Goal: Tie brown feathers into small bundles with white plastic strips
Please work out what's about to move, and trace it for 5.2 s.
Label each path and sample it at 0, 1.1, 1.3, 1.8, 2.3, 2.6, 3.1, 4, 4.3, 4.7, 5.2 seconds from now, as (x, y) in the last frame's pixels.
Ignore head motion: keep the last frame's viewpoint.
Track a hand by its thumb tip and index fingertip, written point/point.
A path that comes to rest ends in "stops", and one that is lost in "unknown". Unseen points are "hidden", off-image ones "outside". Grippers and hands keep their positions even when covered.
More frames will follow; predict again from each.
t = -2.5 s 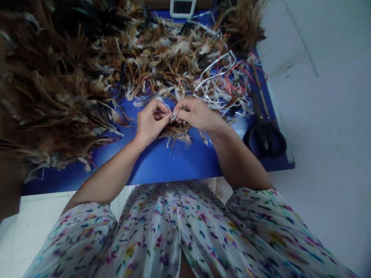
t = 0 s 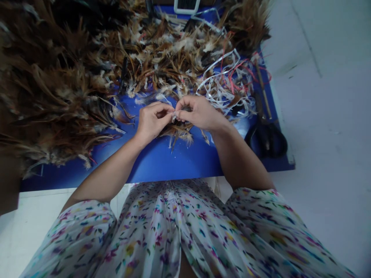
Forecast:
small brown feather bundle with white tie: (174, 115) (175, 115) (175, 116) (176, 115) (176, 115) (174, 112) (171, 112) (171, 107) (171, 103) (166, 94) (171, 91)
left hand: (174, 113)/(173, 113) (175, 112)/(172, 115) (174, 113)/(173, 115) (174, 113)/(173, 115) (180, 112)/(171, 113) (178, 111)/(168, 112) (177, 108)/(165, 110) (173, 109)/(167, 104) (175, 108)/(167, 104) (175, 107)/(167, 107) (174, 106)/(164, 105)
right hand: (175, 115)/(177, 115) (175, 114)/(177, 113) (176, 114)/(178, 115) (178, 115)/(178, 115) (174, 113)/(178, 113) (173, 110)/(176, 108) (173, 111)/(173, 111) (167, 108)/(173, 108) (165, 103)/(173, 106) (165, 105)/(174, 107) (171, 105)/(174, 106)

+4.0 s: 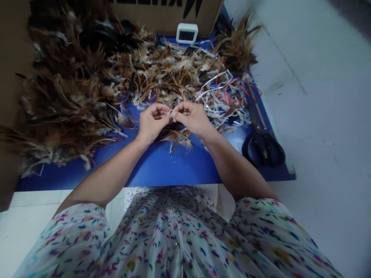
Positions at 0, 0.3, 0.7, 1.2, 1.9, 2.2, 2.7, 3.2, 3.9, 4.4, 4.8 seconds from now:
small brown feather bundle with white tie: (172, 114) (172, 110) (167, 102) (172, 99) (169, 105) (168, 105) (168, 106) (170, 106) (171, 108) (171, 112) (171, 115)
left hand: (174, 116)/(168, 111) (175, 114)/(169, 111) (176, 113)/(168, 113) (175, 112)/(166, 112) (179, 116)/(166, 114) (180, 117)/(169, 117) (179, 116)/(170, 117) (182, 117)/(170, 118) (179, 117)/(168, 116) stops
right hand: (169, 115)/(173, 115) (167, 109)/(174, 113) (167, 112)/(174, 114) (172, 112)/(175, 113) (176, 114)/(176, 116) (176, 116)/(176, 120) (177, 114)/(172, 111) (176, 116)/(176, 120) (177, 117)/(178, 120) stops

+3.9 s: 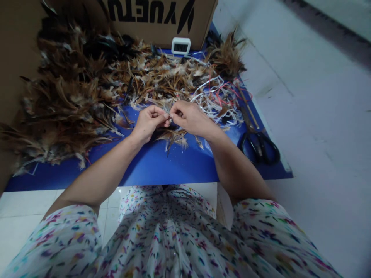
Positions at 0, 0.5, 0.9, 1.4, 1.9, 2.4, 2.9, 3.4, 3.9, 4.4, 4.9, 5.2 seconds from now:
small brown feather bundle with white tie: (166, 107) (165, 111) (166, 113) (167, 116) (167, 117) (167, 118) (167, 117) (167, 117) (166, 117) (166, 115) (168, 113) (168, 113)
left hand: (173, 115)/(163, 115) (173, 117)/(160, 113) (173, 117)/(161, 113) (167, 113)/(159, 112) (166, 114)/(161, 111) (170, 113)/(159, 107) (169, 112)/(159, 105) (168, 112)/(158, 106) (166, 110)/(157, 105) (165, 109)/(153, 107) (166, 111)/(163, 107) (163, 112)/(165, 113)
right hand: (172, 116)/(173, 118) (175, 115)/(168, 115) (174, 117)/(167, 115) (172, 116)/(168, 115) (168, 115)/(167, 115) (167, 115)/(167, 115) (168, 114)/(169, 115) (168, 114)/(169, 116) (172, 114)/(170, 116) (174, 112)/(170, 112) (175, 113)/(169, 111) (174, 113)/(167, 109)

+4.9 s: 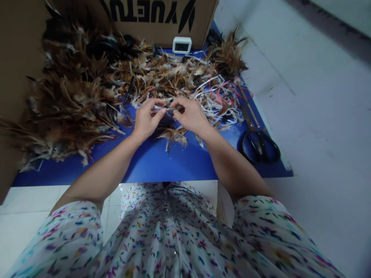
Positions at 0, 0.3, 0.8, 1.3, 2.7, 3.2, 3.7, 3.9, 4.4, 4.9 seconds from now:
small brown feather bundle with white tie: (169, 112) (168, 112) (150, 90) (135, 82) hidden hidden hidden hidden hidden hidden
small clump of loose brown feathers: (174, 136) (174, 136) (174, 136) (174, 136) (174, 136) (174, 136) (172, 126) (167, 117) stops
golden-brown feather tuft: hidden hidden hidden hidden hidden hidden hidden hidden (135, 96) (127, 76)
left hand: (167, 109)/(164, 106) (164, 111)/(165, 112) (146, 98)/(147, 102) (138, 96)/(142, 98) unknown
right hand: (176, 112)/(169, 110) (175, 112)/(168, 108) (177, 105)/(170, 99) (168, 115)/(162, 114) (166, 110)/(163, 103) (158, 122)/(153, 107) (175, 148)/(168, 137) (170, 132)/(166, 123) (167, 135)/(162, 133) (171, 128)/(166, 129)

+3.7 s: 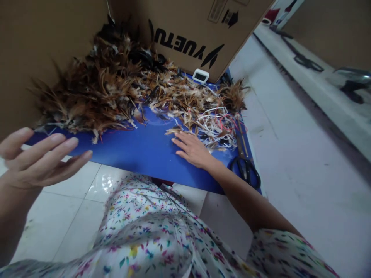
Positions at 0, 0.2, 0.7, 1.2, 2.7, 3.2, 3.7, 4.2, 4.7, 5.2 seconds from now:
small clump of loose brown feathers: (179, 133) (177, 124) (180, 124) (180, 124) (180, 124) (180, 124) (180, 124) (180, 124) hidden hidden
golden-brown feather tuft: hidden hidden (155, 100) (156, 82) (118, 52) hidden hidden hidden hidden hidden
few brown feathers with grey down: hidden hidden hidden hidden hidden hidden hidden (157, 108) (177, 126) (178, 133)
right hand: (176, 153)/(172, 141) (175, 138)/(174, 129) (174, 139)/(169, 136) (178, 134)/(173, 133) (181, 132)/(176, 133) (181, 133)/(176, 133) (181, 133)/(175, 133) (183, 132)/(177, 131) (180, 130)/(176, 127) (181, 129)/(177, 133)

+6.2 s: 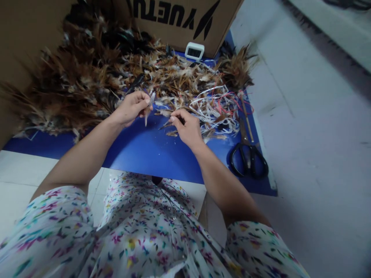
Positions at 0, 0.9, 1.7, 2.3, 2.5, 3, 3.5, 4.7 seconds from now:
few brown feathers with grey down: (169, 121) (165, 113) (172, 111) (168, 117) (169, 117) (170, 118) (171, 120) (167, 110)
single pale downy feather: (150, 105) (160, 112) (169, 113) (166, 119) (167, 119) (169, 120) (170, 121) (162, 109)
left hand: (154, 100)/(147, 104) (162, 112)/(160, 111) (173, 118)/(166, 116) (173, 120)/(165, 115) (172, 120)/(164, 116) (174, 122)/(165, 119) (173, 125)/(168, 126) (164, 109)/(160, 114)
right hand: (172, 118)/(170, 119) (170, 121)/(168, 114) (174, 111)/(179, 108) (169, 116)/(172, 114) (169, 117)/(173, 115) (168, 117)/(172, 116) (171, 115)/(175, 114) (180, 107)/(180, 108)

